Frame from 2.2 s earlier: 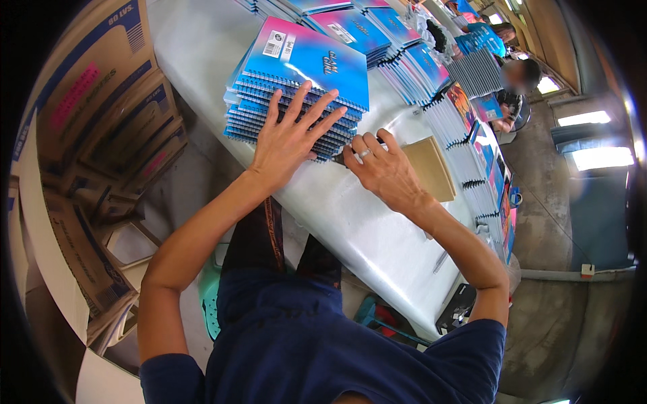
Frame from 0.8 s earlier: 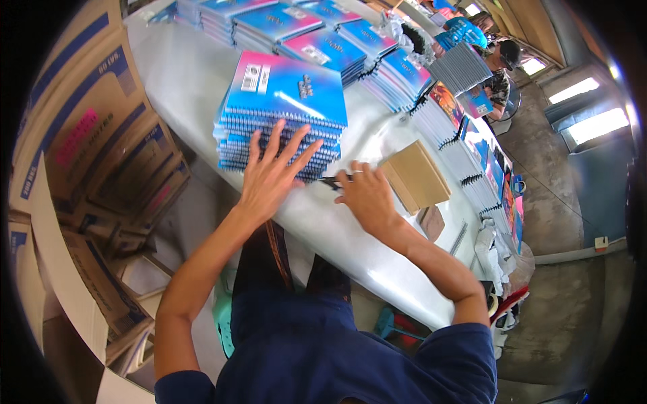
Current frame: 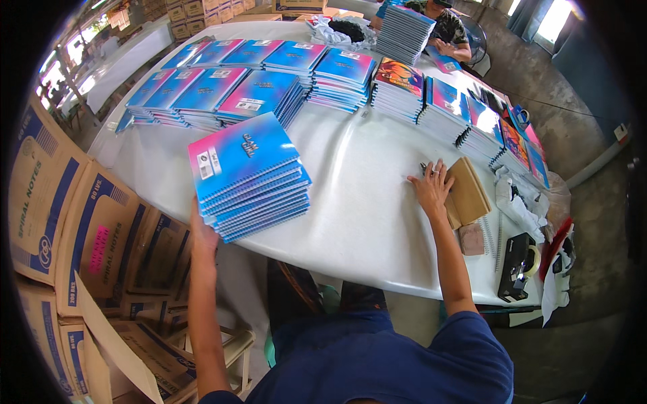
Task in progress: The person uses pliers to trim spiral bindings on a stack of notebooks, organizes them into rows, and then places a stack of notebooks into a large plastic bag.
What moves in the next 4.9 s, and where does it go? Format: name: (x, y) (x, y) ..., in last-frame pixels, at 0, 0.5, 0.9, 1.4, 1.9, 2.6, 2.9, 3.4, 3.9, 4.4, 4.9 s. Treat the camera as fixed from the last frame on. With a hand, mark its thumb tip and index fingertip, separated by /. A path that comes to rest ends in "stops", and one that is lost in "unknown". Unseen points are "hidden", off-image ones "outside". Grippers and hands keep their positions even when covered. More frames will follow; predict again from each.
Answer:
blue-handled pliers: (426, 170) (428, 180) (428, 180) (428, 180) (428, 180) (428, 180) (428, 180) (428, 180) (432, 176) (460, 192) (474, 202)
stack of blue and pink spiral notebooks: (249, 174) (306, 162) (327, 124) (311, 111) (317, 113) stops
brown cardboard holder: (467, 192) (467, 192) (467, 192) (467, 192) (467, 192) (467, 192) (467, 192) (467, 192) (464, 195) (485, 219) (490, 228)
small pinkish-brown block: (471, 239) (471, 239) (471, 239) (471, 239) (471, 239) (471, 239) (471, 239) (471, 239) (471, 239) (471, 239) (486, 265)
loose spiral coil: hidden hidden hidden (488, 211) (488, 211) (488, 211) (492, 201) (488, 206) (507, 219) (505, 224) (512, 226)
blue and pink spiral notebook: (243, 155) (299, 150) (322, 110) (307, 100) stops
left hand: (196, 194)/(211, 187) (279, 202)/(265, 188) (318, 162)/(293, 150) (302, 157)/(272, 141) (297, 168)/(270, 148) (297, 200)/(312, 177) (294, 203)/(316, 184) (358, 220)/(384, 209) (431, 205)/(427, 179) (455, 224)/(455, 200) (469, 241)/(471, 210)
right hand: (412, 174)/(430, 162) (373, 181)/(364, 175) (370, 129)/(364, 129) (351, 123)/(350, 118) (352, 128)/(356, 120) (515, 200)/(521, 201) (476, 232)/(481, 232) (466, 238)/(470, 240) (476, 258)/(485, 252) (474, 265)/(482, 252) (482, 265)/(488, 253)

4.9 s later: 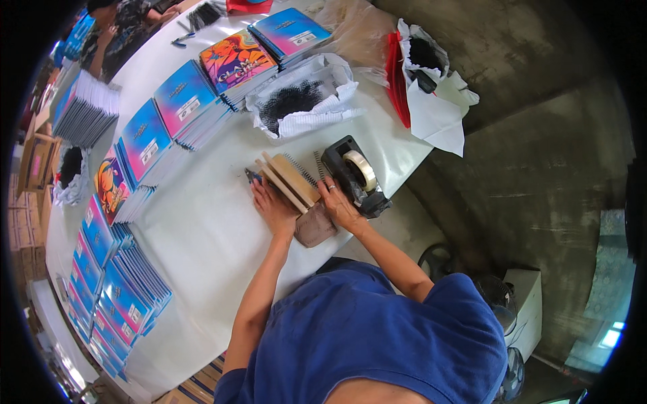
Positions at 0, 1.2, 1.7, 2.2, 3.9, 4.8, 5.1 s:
blue-handled pliers: (254, 178) (313, 151) (320, 152) stops
brown cardboard holder: (289, 183) (335, 143) stops
small pinkish-brown block: (315, 226) (344, 214) (336, 195) (336, 199) hidden hidden hidden
black tape dispenser: (356, 177) (387, 135) stops
left hand: (293, 195)/(263, 178) (338, 170)/(320, 147) (242, 174)/(226, 160) (306, 206)/(304, 189) (136, 363)/(134, 368) unknown
right hand: (327, 195)/(321, 181) (348, 226)/(339, 216) (341, 204)/(335, 191) (331, 191)/(322, 182) (205, 295)/(202, 291) (198, 298)/(193, 293) (196, 294)/(191, 287)

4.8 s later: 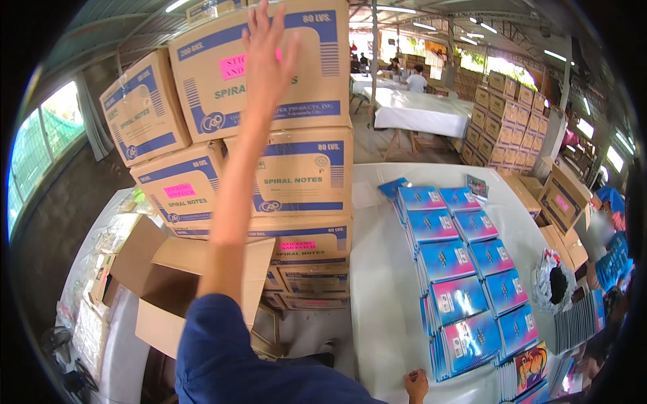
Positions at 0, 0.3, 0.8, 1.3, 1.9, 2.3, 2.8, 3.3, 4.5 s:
left hand: (297, 36)/(282, 7) (260, 14)/(249, 17) (242, 19)/(240, 11) (512, 147)/(512, 139) outside outside outside outside outside
right hand: (405, 377)/(412, 374) (409, 375)/(416, 374) (412, 380)/(416, 379) (431, 340)/(468, 328) outside outside outside outside outside

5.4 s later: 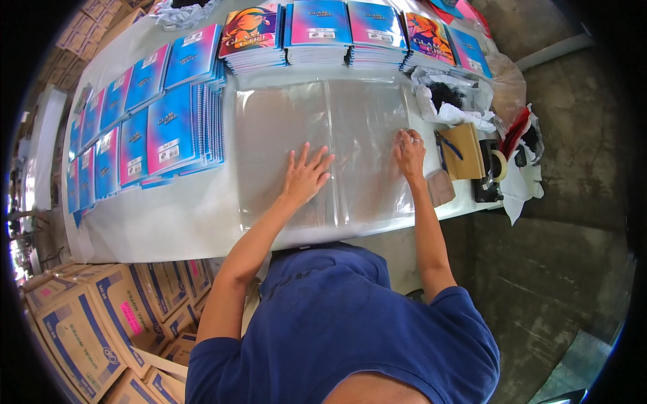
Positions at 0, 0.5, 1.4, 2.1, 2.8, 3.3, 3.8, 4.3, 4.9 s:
large clear plastic bag: (327, 154) (305, 148) stops
blue and pink spiral notebook: (74, 186) (74, 186) (84, 181) (60, 210) (144, 238) (158, 246) hidden hidden hidden
blue and pink spiral notebook: (87, 178) (87, 178) (87, 178) (98, 181) (115, 212) (138, 218) (130, 200) (130, 200) hidden
blue and pink spiral notebook: (107, 164) (107, 164) (107, 164) (107, 164) (107, 164) (105, 171) (144, 231) (148, 227) (127, 220)
blue and pink spiral notebook: (133, 146) (133, 146) (133, 146) (133, 146) (133, 146) (133, 146) (133, 146) (109, 161) (139, 231)
left hand: (327, 176)/(332, 155) (306, 167)/(302, 140) (76, 204)/(81, 209) (54, 219)/(53, 223) (148, 255)/(144, 253) (149, 234)/(135, 220) (144, 239)/(128, 234) stops
right hand: (398, 146)/(402, 130) (391, 132)/(392, 118) (104, 205)/(98, 204) (98, 182)/(85, 186) (108, 188)/(111, 176) (118, 194)/(109, 189) (138, 212)/(129, 202) (134, 173)/(124, 166) (151, 195)/(144, 183)

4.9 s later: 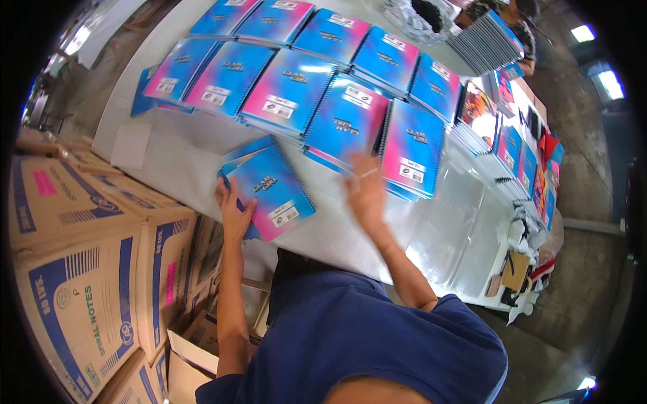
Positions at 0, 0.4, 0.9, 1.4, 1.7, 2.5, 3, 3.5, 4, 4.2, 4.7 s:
blue and pink spiral notebook: (268, 192) (292, 192) (292, 192) (292, 192) hidden hidden hidden hidden hidden hidden hidden
blue and pink spiral notebook: (413, 147) (429, 141) (294, 131) (246, 185) (243, 190) hidden hidden hidden hidden hidden hidden
blue and pink spiral notebook: (436, 88) (436, 88) (437, 88) (456, 76) (303, 192) (276, 196) (276, 196) (276, 196) hidden hidden hidden
blue and pink spiral notebook: (387, 60) (387, 60) (387, 60) (387, 60) (387, 60) (397, 67) (426, 33) (268, 179) stops
blue and pink spiral notebook: (332, 35) (332, 35) (332, 35) (332, 35) (332, 35) (340, 36) (282, 78) (230, 188) (226, 178) stops
blue and pink spiral notebook: (232, 14) (232, 14) (232, 14) (232, 14) (232, 14) (232, 14) (232, 14) (232, 14) (236, 11) (227, 16) (206, 17)
blue and pink spiral notebook: (275, 20) (275, 20) (275, 20) (275, 20) (275, 20) (275, 20) (275, 20) (275, 20) (286, 19) (283, 23) outside
left hand: (256, 198)/(235, 176) (375, 151)/(385, 105) (264, 152)/(240, 117) (230, 208)/(214, 190) (236, 202)/(225, 186) (349, 74)/(352, 49) (280, 117)/(292, 75) (212, 174)/(206, 156) (256, 25)/(243, 13) (251, 24)/(235, 14) (204, 43)/(196, 16)
right hand: (343, 179)/(347, 163) (450, 148)/(458, 142) (434, 109)/(451, 110) (495, 66)/(497, 52) (275, 154)/(258, 154) (393, 67)/(379, 49) (460, 30)/(467, 28) (317, 137)/(318, 121) (280, 36)/(255, 25) (286, 41)/(252, 23) outside

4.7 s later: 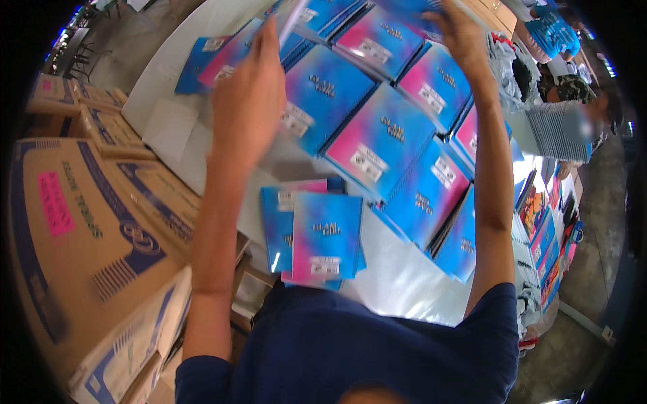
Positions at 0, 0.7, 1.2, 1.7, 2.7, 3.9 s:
blue and pink spiral notebook: (287, 22) (271, 196) (300, 218) (307, 258) (364, 282) (356, 285)
blue and pink spiral notebook: (409, 12) (305, 229) (320, 258) (296, 280) (361, 289) (356, 295)
left hand: (279, 62)/(272, 17) (267, 202)/(246, 184) (295, 258)/(276, 217) (284, 285)/(276, 247) (343, 273)/(343, 231) (341, 270)/(342, 231)
right hand: (445, 33)/(442, 24) (347, 230)/(361, 216) (326, 254)/(329, 236) (326, 300)/(336, 269) (376, 284)/(407, 249) (403, 229)/(406, 209)

